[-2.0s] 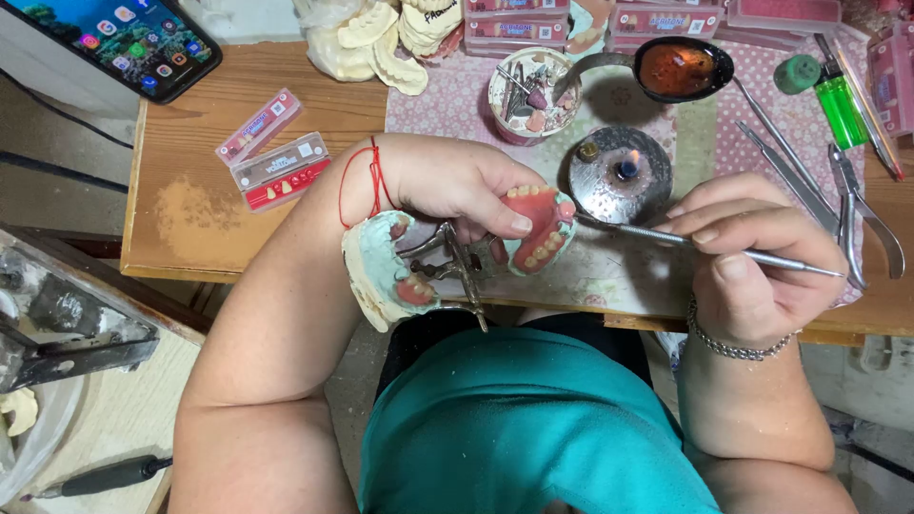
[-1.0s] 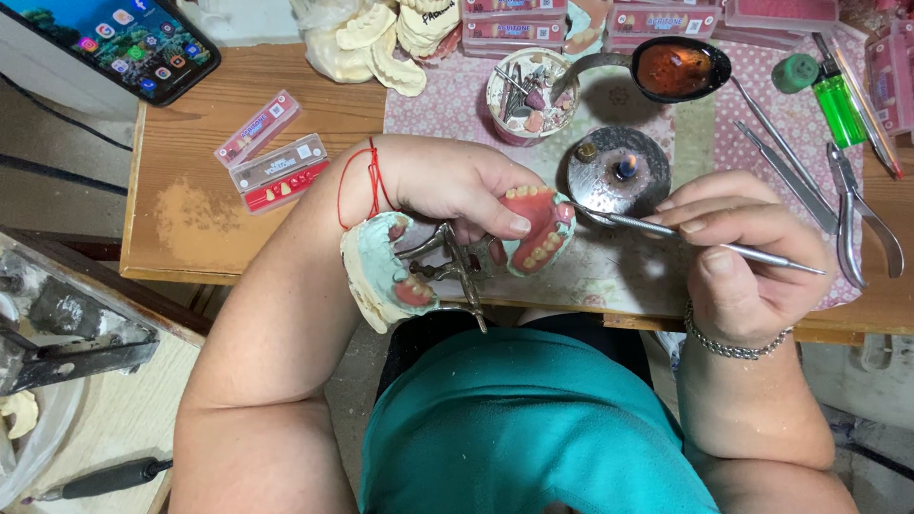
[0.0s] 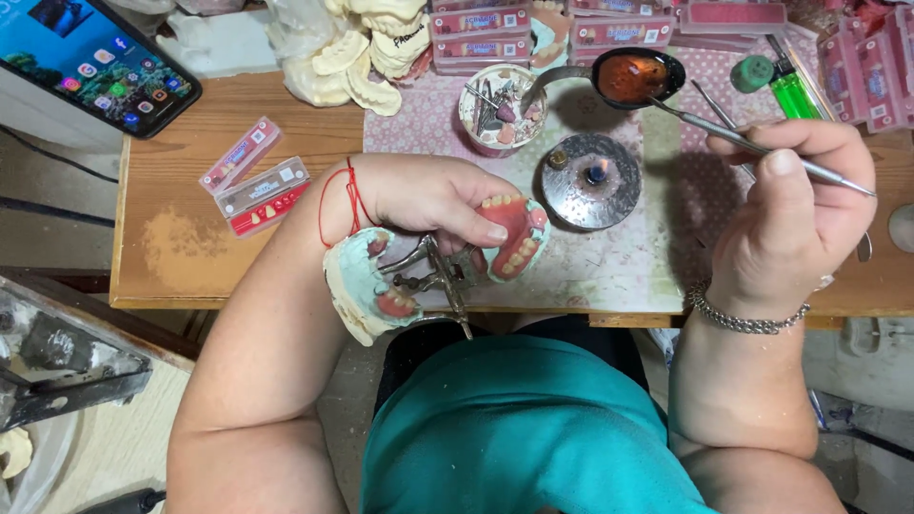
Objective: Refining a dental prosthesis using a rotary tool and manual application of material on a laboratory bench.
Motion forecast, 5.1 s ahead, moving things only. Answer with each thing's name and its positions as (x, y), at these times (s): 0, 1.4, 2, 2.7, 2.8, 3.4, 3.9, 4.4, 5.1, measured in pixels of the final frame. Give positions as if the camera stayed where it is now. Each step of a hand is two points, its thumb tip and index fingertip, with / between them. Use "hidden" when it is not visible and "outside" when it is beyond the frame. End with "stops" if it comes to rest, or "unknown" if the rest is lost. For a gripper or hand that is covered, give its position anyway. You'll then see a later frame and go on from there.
metal wax spatula: (761, 148) (642, 239) (644, 236) (764, 148) (763, 145) (775, 162) (649, 240) (648, 236) (765, 188)
right hand: (774, 152)/(766, 136) (677, 229)/(647, 231) (676, 232)/(650, 228) (781, 142)/(764, 136) (772, 136)/(759, 130) (788, 161)/(777, 154) (681, 233)/(651, 230) (678, 231)/(647, 226) (769, 183)/(745, 166)

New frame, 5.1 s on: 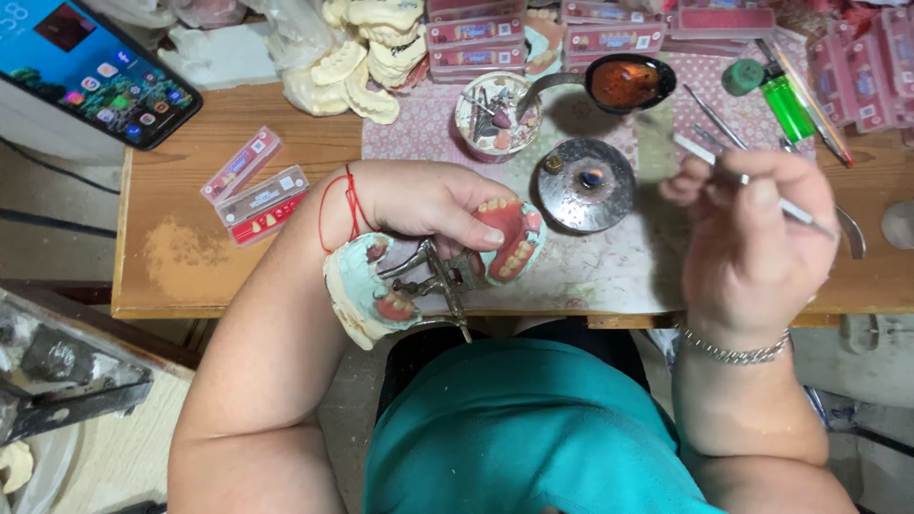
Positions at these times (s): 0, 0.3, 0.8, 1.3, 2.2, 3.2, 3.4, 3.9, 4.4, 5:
metal articulator with dental casts and wax dentures: (430, 274) (430, 276) (431, 276) (432, 276) (433, 276) (191, 281) (142, 325) (12, 448) (122, 377) (176, 348)
metal wax spatula: (754, 187) (742, 155) (760, 159) (702, 189) (777, 141) (677, 187) (689, 196) stops
left hand: (502, 246)/(505, 263) (504, 249)/(504, 266) (500, 247)/(496, 255) (502, 250)/(508, 265) (500, 249)/(498, 253) (112, 219)/(96, 179) (39, 282)/(16, 242) outside (41, 334)/(17, 306) (100, 300)/(74, 272)
right hand: (757, 181)/(734, 166) (744, 153)/(729, 137) (768, 163)/(754, 148) (717, 183)/(688, 180) (785, 141)/(767, 127) (658, 223)/(663, 231) (494, 344)/(504, 262) (348, 356)/(313, 343) (370, 193)/(354, 181) (383, 205)/(366, 192)

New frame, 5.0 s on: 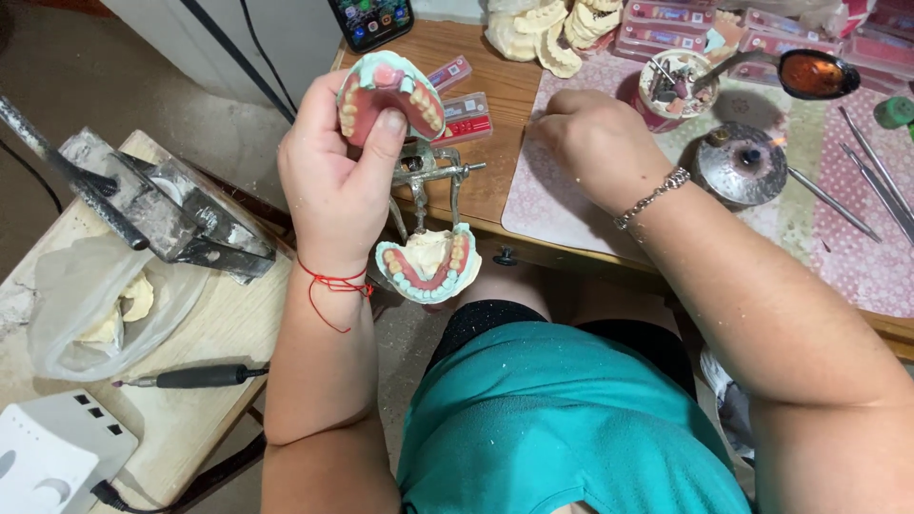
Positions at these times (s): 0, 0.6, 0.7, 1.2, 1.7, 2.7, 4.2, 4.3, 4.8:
metal articulator with dental casts and wax dentures: (418, 176) (392, 175) (370, 176) (479, 155) (608, 150) (630, 185) (639, 183) stops
left hand: (395, 110)/(378, 86) (355, 106)/(330, 76) (317, 100)/(291, 89) (455, 87)/(436, 43) (604, 92)/(600, 61) (635, 164)/(655, 119) (656, 173)/(661, 124) stops
right hand: (542, 144)/(531, 130) (528, 162)/(526, 174) (493, 197)/(515, 200) (583, 228)/(566, 227) (711, 171)/(713, 170) (652, 191)/(660, 207) stops

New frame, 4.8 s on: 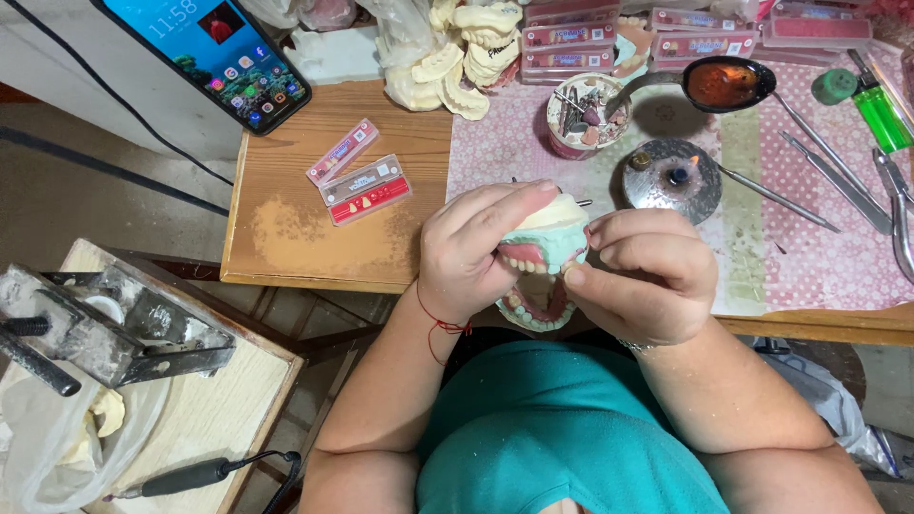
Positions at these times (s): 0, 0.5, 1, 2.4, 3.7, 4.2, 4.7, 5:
right hand: (562, 253)/(572, 275) (568, 254)/(576, 280) (565, 251)/(567, 276) (571, 255)/(580, 276) (571, 242)/(570, 269) (574, 245)/(588, 258) (565, 264)/(599, 263) (563, 260)/(598, 268)

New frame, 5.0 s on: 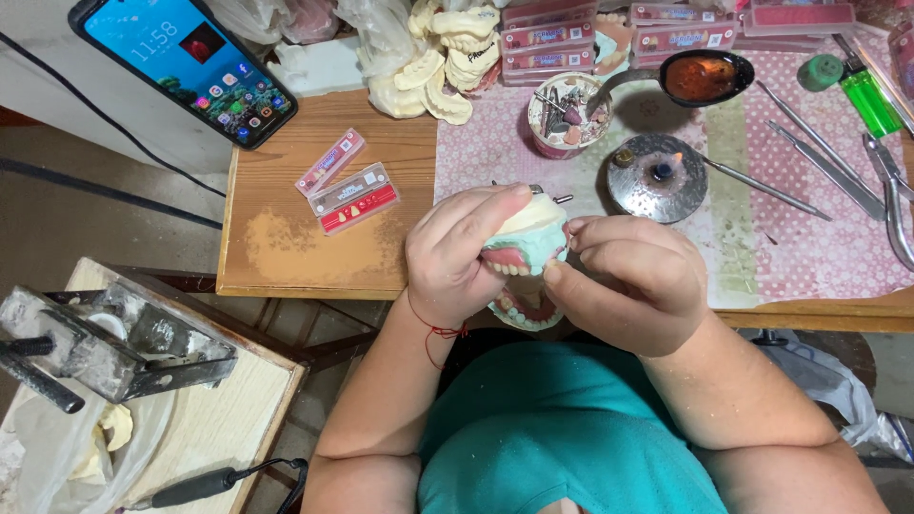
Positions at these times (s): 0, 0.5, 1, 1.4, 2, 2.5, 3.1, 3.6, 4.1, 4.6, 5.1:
metal articulator with dental casts and wax dentures: (524, 257) (521, 256) (506, 242) (494, 223) (516, 228) (534, 243) (525, 244) stops
left hand: (538, 243)/(525, 193) (521, 226)/(510, 185) (485, 207)/(476, 159) (481, 177)/(461, 134) (493, 212)/(510, 154) (511, 252)/(541, 188) (490, 226)/(538, 163) (505, 210)/(555, 188) stops
right hand: (546, 259)/(581, 265) (535, 266)/(588, 292) (535, 319)/(580, 229) (523, 333)/(546, 182) (543, 309)/(575, 177) (544, 310)/(574, 200) (542, 317)/(572, 200) (558, 269)/(575, 263) (552, 258)/(546, 257) stops

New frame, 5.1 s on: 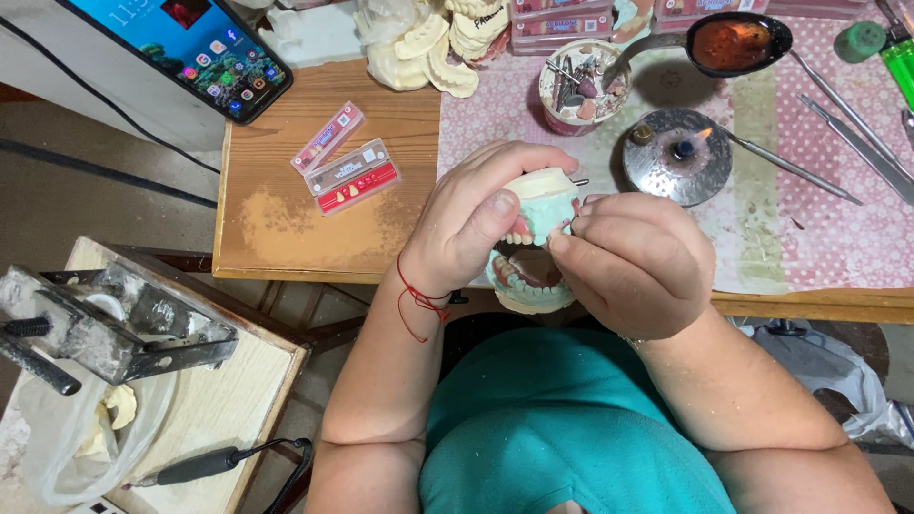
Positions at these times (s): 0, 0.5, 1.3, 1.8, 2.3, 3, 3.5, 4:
metal articulator with dental casts and wax dentures: (536, 238) (536, 238) (538, 241) (536, 241) (536, 222) (533, 217) (556, 220) (563, 237)
metal wax spatula: (790, 166) (790, 166) (790, 166) (790, 166) (790, 166) (784, 167) (817, 199) (834, 157)
left hand: (511, 194)/(569, 171) (513, 195)/(569, 169) (512, 197)/(572, 170) (511, 197)/(567, 168) (486, 162)/(541, 133) (517, 188)/(511, 148) (575, 173)/(593, 142) (621, 222)/(656, 203)
right hand: (560, 243)/(555, 240) (563, 238)/(555, 240) (557, 232)/(563, 247) (553, 233)/(568, 251) (662, 199)/(672, 181) (817, 185)/(812, 184) (824, 198)/(843, 160) (842, 141)/(782, 135)

